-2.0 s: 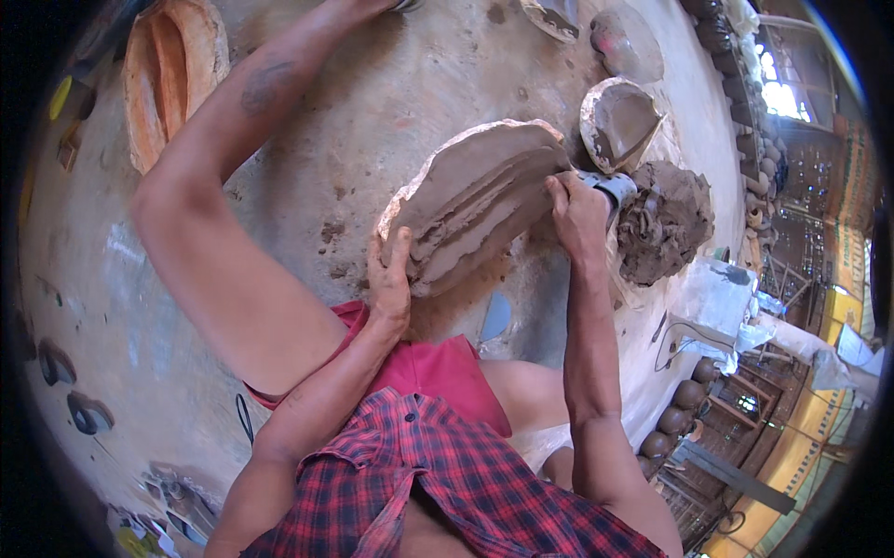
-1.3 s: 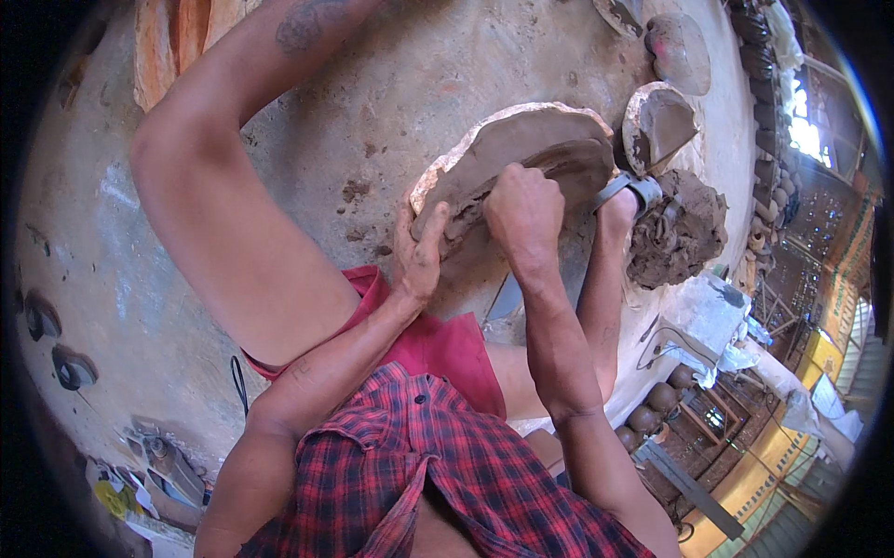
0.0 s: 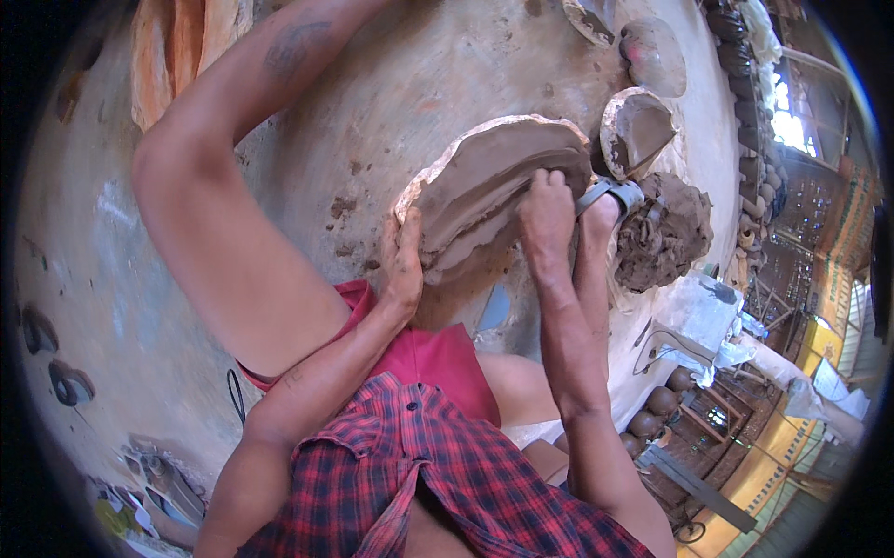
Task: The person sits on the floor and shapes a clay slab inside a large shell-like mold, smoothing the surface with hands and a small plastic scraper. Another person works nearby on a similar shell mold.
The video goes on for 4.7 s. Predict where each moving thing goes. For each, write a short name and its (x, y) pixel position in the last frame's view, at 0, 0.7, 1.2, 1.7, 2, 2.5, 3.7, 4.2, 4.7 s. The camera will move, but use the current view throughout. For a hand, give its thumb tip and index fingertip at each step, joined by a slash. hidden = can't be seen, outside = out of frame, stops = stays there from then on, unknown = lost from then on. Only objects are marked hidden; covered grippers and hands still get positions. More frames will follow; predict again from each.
left hand: (411, 209)/(414, 193) (401, 204)/(415, 184) (404, 200)/(406, 182) (396, 202)/(401, 186) (365, 204)/(385, 181) (380, 212)/(391, 198) (389, 188)/(393, 171) (371, 195)/(385, 177) (361, 197)/(396, 180)
right hand: (535, 191)/(538, 185) (542, 212)/(555, 224) (545, 225)/(550, 161) (470, 279)/(465, 203) (436, 321)/(419, 260) (527, 216)/(528, 203) (441, 294)/(439, 234) (545, 212)/(549, 207) (422, 284)/(433, 281)

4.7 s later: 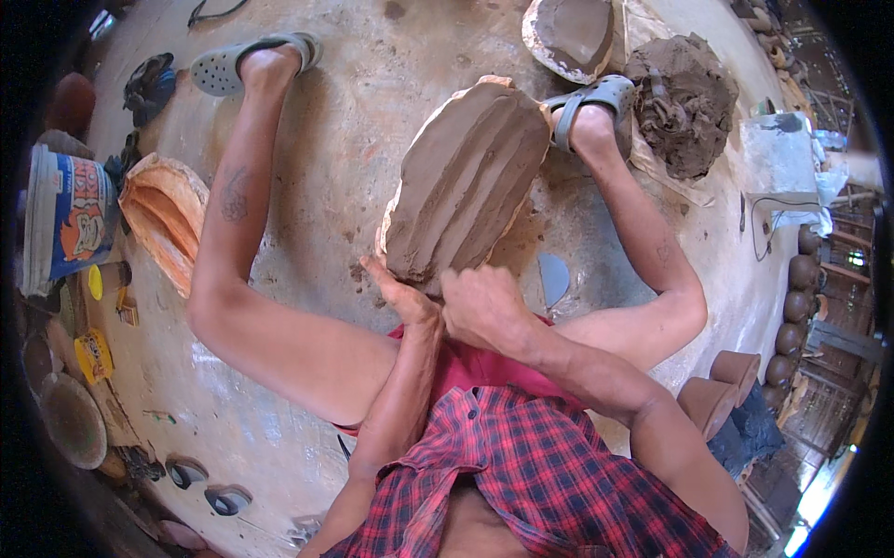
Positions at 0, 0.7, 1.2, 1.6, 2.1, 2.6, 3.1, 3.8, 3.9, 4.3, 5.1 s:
large clay-lined shell mold: (465, 184) (462, 186) (461, 188) (463, 186) (463, 187) (474, 186) (466, 185) (457, 181) (446, 185) (427, 203) (432, 177)
blue plastic scraper: (553, 279) (553, 279) (553, 279) (553, 279) (553, 279) (553, 279) (553, 279) (550, 127) (460, 109) (387, 111) (528, 132)
small piece of clay: hidden hidden hidden hidden hidden hidden hidden hidden hidden (373, 152) (317, 174)
left hand: (361, 257)/(390, 225) (407, 188)/(368, 174) (456, 109)/(443, 84) (456, 102)/(436, 88) (456, 92)/(431, 86) (402, 100)/(383, 101) (340, 133)/(352, 137) (370, 155)/(363, 137) (378, 157)/(367, 140) (386, 153)/(369, 139) (310, 182)/(312, 164)
right hand: (453, 295)/(464, 288) (529, 133)/(529, 129) (535, 205)/(527, 202) (542, 213)/(534, 208) (553, 220)/(547, 218) (767, 185)/(784, 182) (555, 268)/(559, 250) (554, 137)/(549, 120) (477, 116)/(476, 106) (410, 107)/(417, 102) (552, 143)/(556, 130)

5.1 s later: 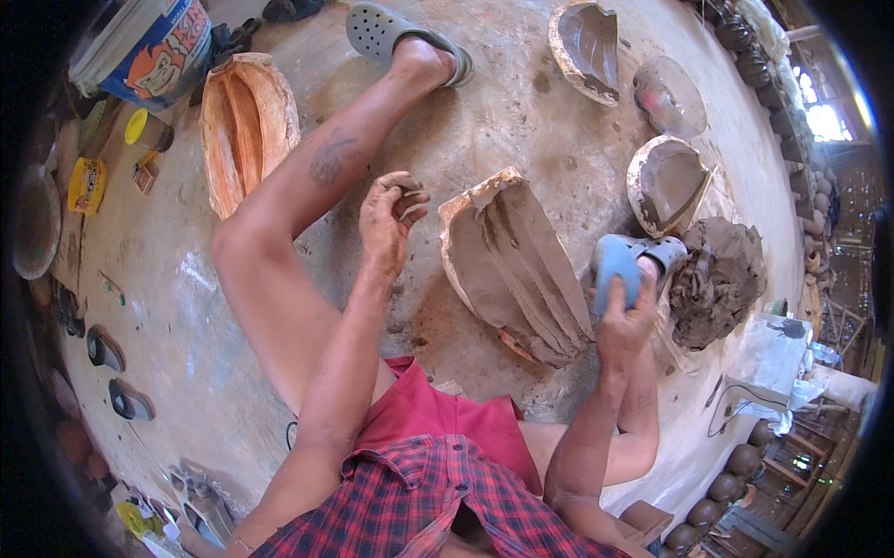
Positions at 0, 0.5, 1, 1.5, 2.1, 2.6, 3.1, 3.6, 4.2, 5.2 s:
blue plastic scraper: (615, 272) (570, 365) stops
small piece of clay: (407, 186) (415, 174) (509, 281) (505, 196) hidden hidden hidden hidden hidden hidden
left hand: (396, 188)/(407, 174) (414, 181)/(415, 165) (496, 282)/(502, 244) (471, 201)/(473, 184) (489, 178)/(492, 180) (535, 189)/(525, 174) (532, 186)/(522, 176) (531, 185)/(524, 173) (538, 174)/(524, 169) (527, 162)/(518, 163)
right hand: (613, 280)/(620, 270) (604, 354)/(623, 340) (510, 300)/(515, 273) (510, 209)/(518, 186) (518, 194)/(524, 160) (532, 205)/(545, 166) (526, 198)/(543, 162) (525, 239)/(565, 207) (593, 293)/(600, 290) (559, 334)/(599, 299)

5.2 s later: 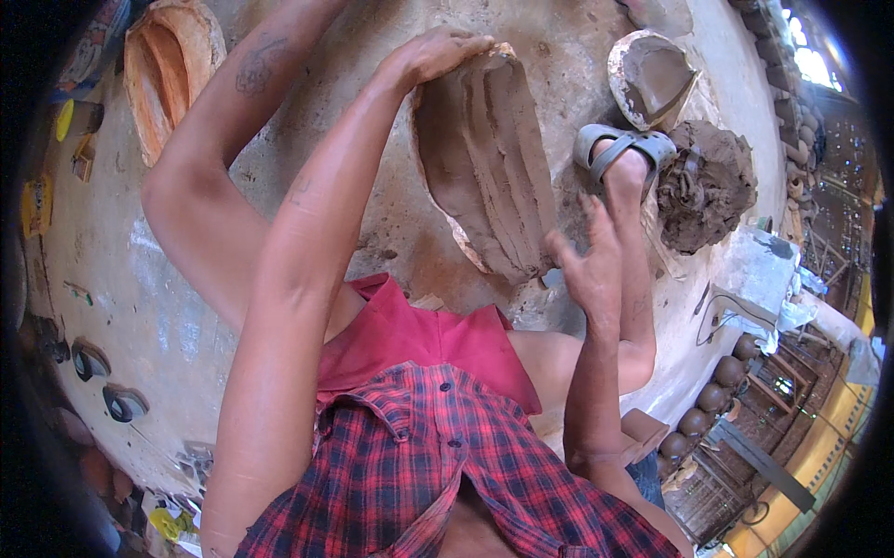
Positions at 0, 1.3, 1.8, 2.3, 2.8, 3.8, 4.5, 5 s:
left hand: (493, 44)/(483, 48) (381, 103)/(385, 95) (378, 125)/(382, 113) (343, 137)/(368, 115) (392, 196)/(370, 165) (368, 151)/(374, 128) (364, 193)/(354, 179) (408, 204)/(393, 189)
right hand: (546, 231)/(587, 192) (576, 225)/(582, 199) (491, 234)/(521, 169) (420, 225)/(437, 166) (541, 188)/(546, 191) (720, 233)/(701, 238) (731, 210)/(738, 221) (539, 266)/(569, 251)

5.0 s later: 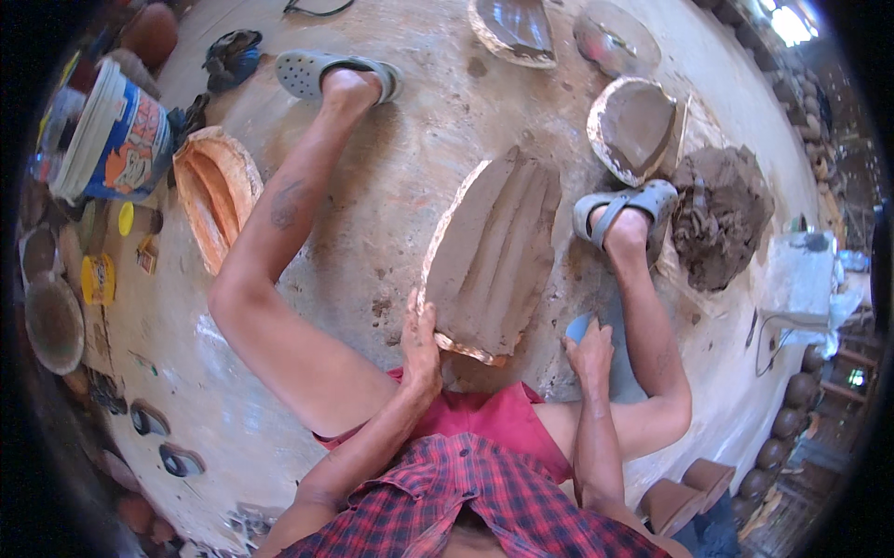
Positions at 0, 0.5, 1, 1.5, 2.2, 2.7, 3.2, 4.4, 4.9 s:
blue plastic scraper: (578, 329) (613, 250) (597, 248) (570, 300) (573, 295) (569, 290) (564, 290) (553, 287) (552, 286)
left hand: (428, 303)/(418, 291) (436, 221)/(425, 211) (424, 199)/(412, 189) (477, 228)/(442, 197) (393, 239)/(390, 234) (396, 241)/(390, 239) (393, 239)/(391, 242) stops
right hand: (566, 340)/(594, 321) (620, 256)/(622, 245) (601, 248)/(605, 242) (575, 302)/(577, 294) (572, 292)/(578, 283) (569, 287)/(576, 279) (565, 288)/(571, 281) (556, 284)/(563, 279) (554, 282)/(560, 275)

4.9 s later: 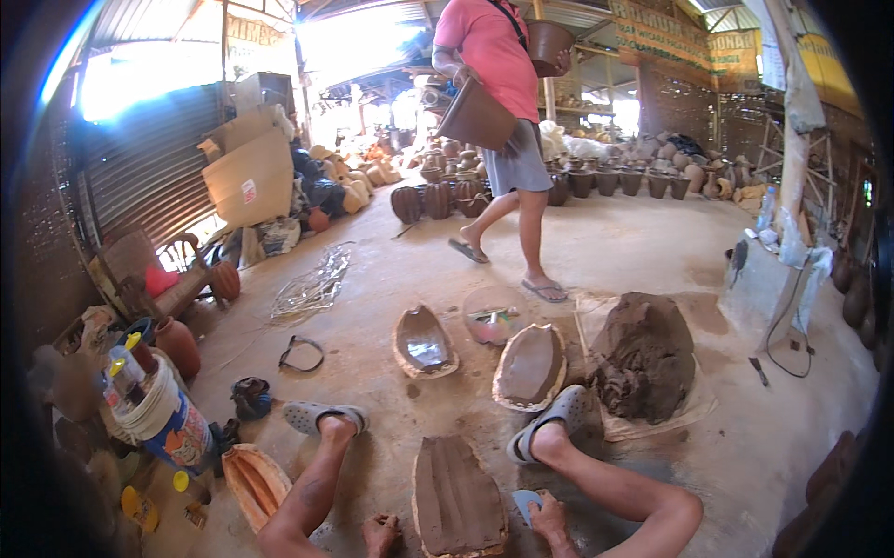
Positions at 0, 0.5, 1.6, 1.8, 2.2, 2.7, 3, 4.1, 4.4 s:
large clay-lined shell mold: (458, 498) (458, 498) (458, 498) (458, 498) (458, 498) (476, 505) (478, 508) (459, 515) (460, 511)
blue plastic scraper: (527, 505) (530, 502) (513, 305) (510, 304) (500, 299) (450, 428) (455, 436) (431, 477) (439, 503)
left hand: (395, 516)/(396, 520) (392, 515)/(393, 520) (396, 526)/(397, 534) (394, 523)/(396, 534) (400, 512)/(403, 517) (439, 442)/(439, 432) (445, 446)/(445, 437) (413, 541)/(422, 547) (450, 549)/(456, 557)
right hand: (530, 502)/(536, 496) (534, 501)/(544, 492) (513, 296)/(518, 290) (505, 296)/(506, 288) (498, 297)/(505, 299) (450, 425)/(460, 425) (454, 433)/(466, 433) (432, 471)/(436, 465) (437, 503)/(440, 495)

